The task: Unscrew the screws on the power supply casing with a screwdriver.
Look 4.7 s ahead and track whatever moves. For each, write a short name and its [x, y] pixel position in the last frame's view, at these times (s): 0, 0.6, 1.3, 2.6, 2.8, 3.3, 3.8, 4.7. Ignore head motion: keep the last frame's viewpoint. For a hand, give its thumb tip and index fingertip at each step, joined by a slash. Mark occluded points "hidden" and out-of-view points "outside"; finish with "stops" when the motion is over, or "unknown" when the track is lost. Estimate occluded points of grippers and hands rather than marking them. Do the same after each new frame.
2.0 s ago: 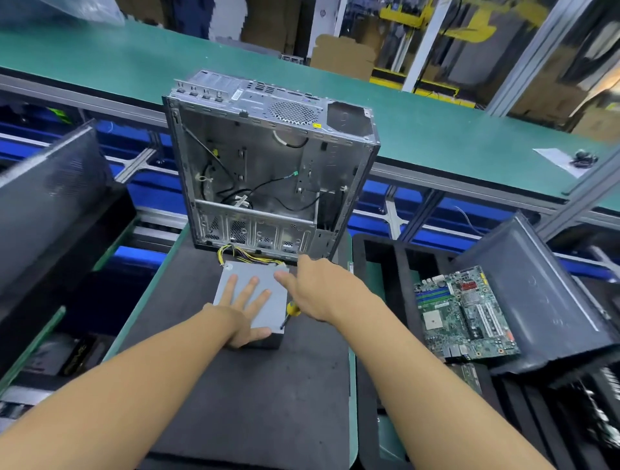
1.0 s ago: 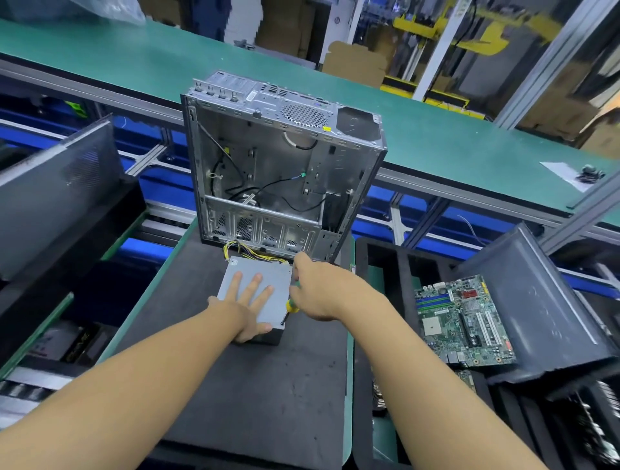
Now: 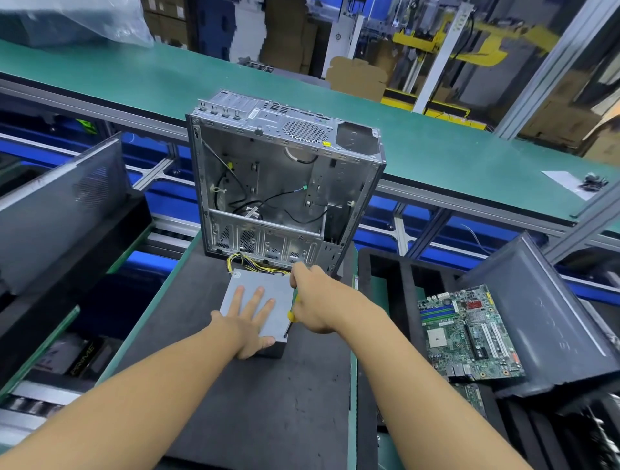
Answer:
left hand: [270, 333]/[267, 297] [271, 334]/[266, 297] [271, 337]/[267, 300] [281, 337]/[281, 335] [277, 342]/[278, 333] [273, 345]/[284, 336] stops
right hand: [293, 303]/[297, 287] [292, 286]/[303, 283] [286, 298]/[287, 283] [300, 305]/[289, 292] [290, 302]/[294, 293] [293, 286]/[303, 289] [299, 302]/[295, 286] [301, 306]/[295, 288]

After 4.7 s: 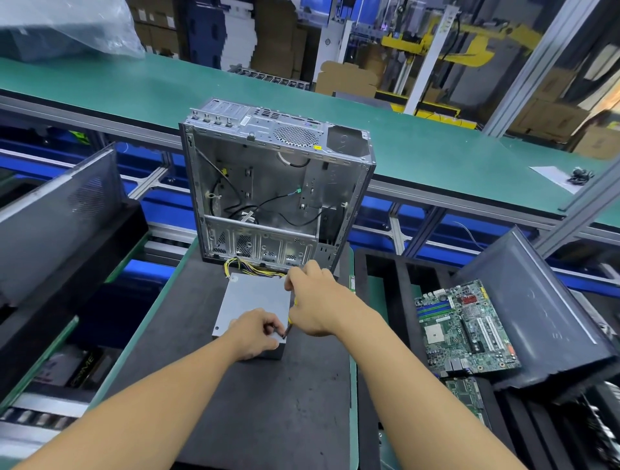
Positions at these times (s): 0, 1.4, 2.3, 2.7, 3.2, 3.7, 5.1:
gray metal power supply with yellow cables: [252, 310] [252, 310] [252, 310] [252, 310] [258, 316] [245, 302] [245, 298]
green and yellow screwdriver: [291, 319] [308, 312] [472, 399] [477, 405] [377, 349] [345, 322] [289, 281]
left hand: [275, 344]/[282, 339] [292, 338]/[285, 335] [374, 419]/[376, 423] [416, 397]/[403, 415] [257, 357]/[295, 303] [281, 281]/[259, 264] [288, 312]/[286, 309]
right hand: [298, 306]/[291, 289] [320, 287]/[315, 285] [486, 372]/[475, 366] [490, 377]/[481, 372] [385, 326]/[378, 325] [356, 304]/[346, 302] [294, 261]/[297, 260]

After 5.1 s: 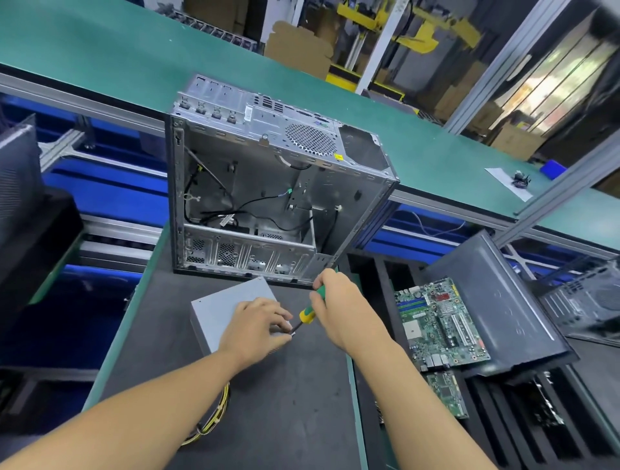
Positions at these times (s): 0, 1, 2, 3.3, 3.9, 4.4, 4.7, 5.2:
left hand: [292, 334]/[289, 330] [292, 332]/[291, 329] [285, 340]/[287, 307] stops
right hand: [314, 288]/[316, 285] [309, 292]/[317, 287] [305, 293]/[310, 287] [310, 302]/[313, 287] [297, 285]/[316, 279] [296, 281]/[312, 285] [298, 297]/[304, 285] [306, 285]/[320, 285]

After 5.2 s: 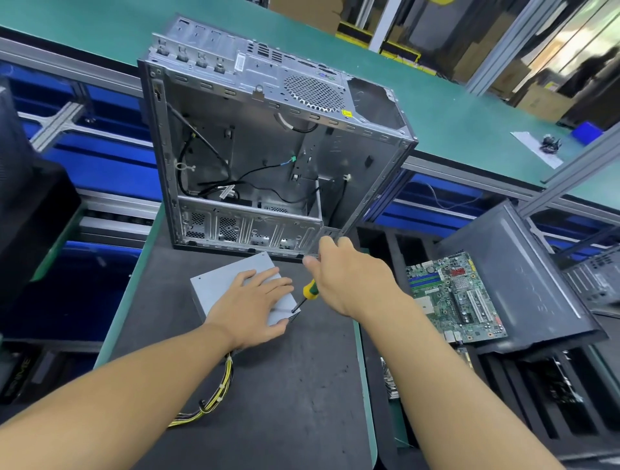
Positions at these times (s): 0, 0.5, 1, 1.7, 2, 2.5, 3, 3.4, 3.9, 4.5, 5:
left hand: [288, 316]/[292, 283] [288, 315]/[294, 282] [288, 316]/[293, 282] [288, 316]/[293, 282] [288, 316]/[293, 283] [288, 315]/[293, 283] [287, 316]/[291, 283] [287, 315]/[292, 282] [287, 317]/[292, 283] [287, 317]/[292, 285] [288, 314]/[295, 310]
right hand: [310, 261]/[326, 261] [315, 264]/[318, 258] [310, 276]/[315, 262] [311, 273]/[311, 254] [310, 254]/[321, 250] [312, 268]/[310, 248] [306, 279]/[299, 249] [309, 281]/[298, 250] [302, 266]/[311, 248] [307, 269]/[301, 248] [301, 277]/[299, 256]

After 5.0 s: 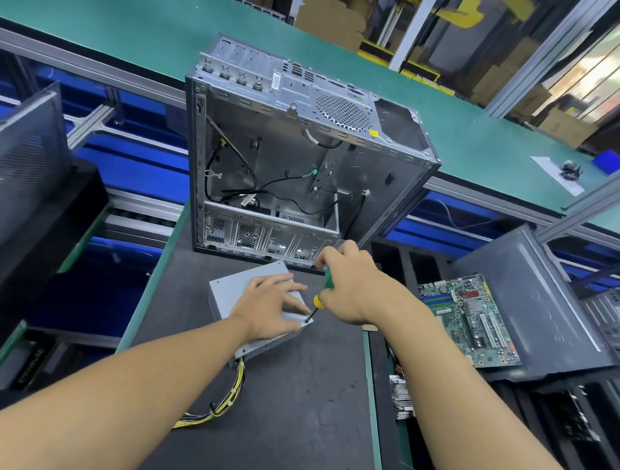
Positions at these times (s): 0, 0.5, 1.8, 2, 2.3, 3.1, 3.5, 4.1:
gray metal power supply with yellow cables: [259, 306] [259, 306] [259, 306] [259, 306] [259, 306] [260, 315] [267, 329] [216, 313]
green and yellow screwdriver: [321, 298] [322, 303] [448, 361] [498, 408] [510, 422] [340, 348] [348, 350] [351, 353]
left hand: [302, 324]/[308, 320] [302, 326]/[309, 321] [368, 376]/[368, 383] [375, 410]/[376, 421] [396, 376]/[400, 391] [298, 332]/[278, 276] [278, 285]/[274, 325] [272, 328]/[230, 271]
right hand: [319, 288]/[318, 267] [323, 267]/[330, 272] [455, 330]/[454, 329] [507, 374]/[508, 375] [518, 386]/[519, 387] [345, 332]/[347, 331] [361, 337]/[364, 338] [359, 338]/[364, 341]

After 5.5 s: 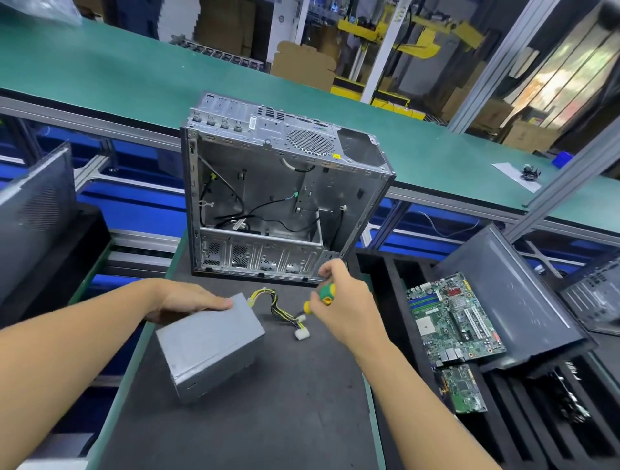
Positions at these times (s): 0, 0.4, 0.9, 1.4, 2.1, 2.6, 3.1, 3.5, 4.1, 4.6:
gray metal power supply with yellow cables: [210, 346] [205, 348] [233, 329] [255, 338] [233, 354] [245, 329] stops
green and yellow screwdriver: [318, 299] [284, 371] [319, 371] [336, 387] [326, 369] [322, 302] [308, 283] [308, 285] [310, 284] [299, 288]
left hand: [234, 307]/[222, 325] [154, 396]/[189, 346] [230, 363]/[209, 314] [244, 368]/[262, 300] [237, 386]/[256, 321] [250, 358]/[259, 300] [292, 336]/[297, 305] [293, 323]/[290, 325] [287, 320]/[286, 322] [290, 321]/[285, 322]
right hand: [313, 294]/[320, 278] [254, 335]/[233, 308] [294, 326]/[268, 299] [329, 337]/[320, 332] [307, 310]/[319, 317] [318, 249]/[330, 256] [303, 230]/[319, 250] [298, 255]/[309, 251] [306, 254]/[319, 257] [292, 255]/[305, 258]

